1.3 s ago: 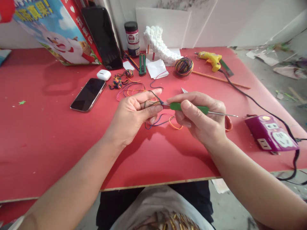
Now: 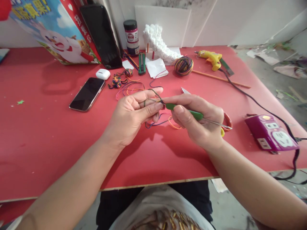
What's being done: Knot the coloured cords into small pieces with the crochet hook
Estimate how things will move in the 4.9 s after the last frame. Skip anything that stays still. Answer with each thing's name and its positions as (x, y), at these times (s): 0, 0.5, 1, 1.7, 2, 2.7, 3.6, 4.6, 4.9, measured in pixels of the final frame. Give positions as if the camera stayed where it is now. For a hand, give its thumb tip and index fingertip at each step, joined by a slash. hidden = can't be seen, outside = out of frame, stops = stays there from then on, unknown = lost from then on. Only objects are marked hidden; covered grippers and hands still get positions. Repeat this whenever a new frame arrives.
green-handled crochet hook: (186, 111) (184, 112) (175, 120) (195, 109) (198, 106) (188, 101) (186, 103) (184, 110) (191, 109)
multicoloured cord with small knotted piece: (162, 105) (161, 103) (157, 102) (157, 106) (160, 113) (160, 101) (157, 102) (155, 102) (153, 104)
left hand: (171, 104)/(166, 93) (171, 105)/(161, 91) (167, 101)/(157, 89) (157, 105)/(160, 87) (157, 113)/(168, 98) (166, 102)/(165, 88) (163, 101)/(160, 86) (161, 101)/(156, 81) (161, 105)/(159, 85)
right hand: (175, 108)/(164, 104) (173, 110)/(162, 103) (161, 120)/(153, 105) (179, 103)/(172, 106) (183, 102)/(179, 107) (180, 90)/(172, 94) (176, 94)/(171, 98) (174, 106)/(164, 99) (178, 104)/(171, 101)

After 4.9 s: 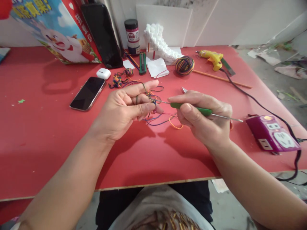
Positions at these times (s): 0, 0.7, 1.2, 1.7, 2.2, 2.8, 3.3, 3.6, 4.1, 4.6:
green-handled crochet hook: (192, 109) (191, 109) (189, 108) (197, 110) (191, 114) (180, 120) (179, 117) (190, 112) (193, 109) (190, 105)
multicoloured cord with small knotted piece: (154, 104) (159, 119) (164, 117) (163, 122) (161, 116) (157, 103) (158, 103) (157, 110) (158, 117) (157, 108)
left hand: (162, 105)/(160, 84) (171, 120)/(176, 105) (171, 119)/(175, 107) (162, 123)/(171, 117) (168, 118)/(165, 104) (167, 107)/(160, 96) (169, 106)/(160, 95) (162, 112)/(160, 112) (159, 114)/(162, 113) (162, 109)/(169, 98)
right hand: (180, 104)/(172, 100) (187, 101)/(173, 110) (179, 98)/(171, 112) (179, 107)/(179, 115) (174, 111)/(169, 117) (164, 121)/(157, 108) (167, 114)/(158, 109) (175, 106)/(168, 111) (178, 105)/(174, 110) (177, 98)/(175, 105)

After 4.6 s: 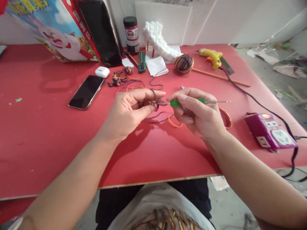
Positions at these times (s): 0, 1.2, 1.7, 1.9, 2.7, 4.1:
green-handled crochet hook: (189, 102) (187, 99) (186, 101) (185, 105) (180, 114) (203, 107)
multicoloured cord with small knotted piece: (156, 106) (159, 99) (160, 102) (159, 101) (160, 101) (151, 108)
left hand: (161, 107)/(168, 96) (167, 97)/(165, 79) (164, 99)/(162, 76) (166, 97)/(152, 66) (168, 96)/(158, 70) (156, 106)/(165, 84)
right hand: (176, 95)/(174, 103) (179, 87)/(171, 95) (176, 88)/(169, 96) (175, 96)/(165, 96) (167, 114)/(158, 102) (186, 105)/(179, 105)

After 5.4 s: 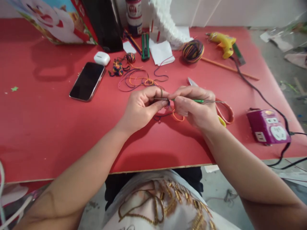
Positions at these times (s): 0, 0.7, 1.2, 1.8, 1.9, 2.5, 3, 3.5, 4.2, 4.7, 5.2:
green-handled crochet hook: (191, 100) (178, 98) (177, 100) (161, 67) (162, 67) (160, 65) (161, 65) (162, 68) (165, 70) stops
multicoloured cord with small knotted piece: (168, 103) (161, 101) (158, 97) (144, 64) (145, 67) (143, 67) (143, 67) (143, 69) (147, 69) (146, 68) (149, 66)
left hand: (172, 104)/(169, 104) (165, 100)/(165, 102) (161, 99)/(162, 98) (154, 64)/(149, 62) (153, 68)/(149, 67) (147, 70)/(147, 61) (147, 71)/(147, 60) (148, 78)/(151, 61) (151, 66)/(150, 60) (147, 70)/(148, 62) (153, 61)/(152, 62)
right hand: (174, 98)/(171, 98) (163, 102)/(163, 98) (163, 98)/(160, 95) (146, 61)/(147, 65) (146, 61)/(147, 66) (147, 60)/(147, 64) (147, 60)/(147, 63) (147, 63)/(146, 66) (151, 67)/(148, 66) stops

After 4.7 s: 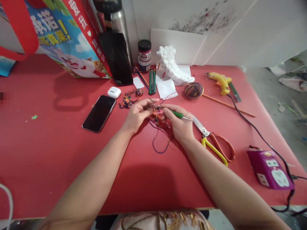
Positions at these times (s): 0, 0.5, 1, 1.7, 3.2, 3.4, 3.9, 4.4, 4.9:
green-handled crochet hook: (175, 114) (175, 114) (175, 115) (174, 116) (179, 114) (177, 117) (172, 122) (169, 122) (175, 120)
left hand: (157, 111)/(159, 103) (163, 109)/(162, 104) (162, 112)/(158, 101) (163, 113)/(158, 101) (162, 113)/(158, 101) (163, 113)/(157, 101) (163, 112)/(157, 102) (164, 112)/(156, 102) (162, 115)/(160, 100)
right hand: (163, 109)/(161, 107) (162, 110)/(160, 107) (163, 110)/(160, 108) (162, 111)/(159, 109) (167, 112)/(164, 112) (165, 113)/(160, 113) (162, 118)/(156, 112) (160, 117)/(156, 112) (165, 115)/(160, 117)

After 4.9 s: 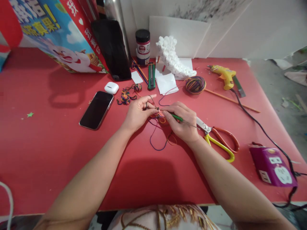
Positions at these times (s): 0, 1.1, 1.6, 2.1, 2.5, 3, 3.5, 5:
green-handled crochet hook: (175, 116) (180, 109) (177, 109) (176, 109) (177, 110) (178, 111) hidden (179, 113)
left hand: (162, 111)/(159, 96) (166, 111)/(163, 96) (165, 104)/(164, 96) (165, 108)/(162, 94) (166, 109)/(162, 95) (164, 110)/(163, 98) (162, 103)/(164, 100) (159, 107)/(161, 103)
right hand: (164, 111)/(159, 113) (173, 101)/(169, 104) (169, 103)/(166, 105) (169, 103)/(166, 104) (165, 107)/(160, 103) (167, 105)/(159, 103) unknown

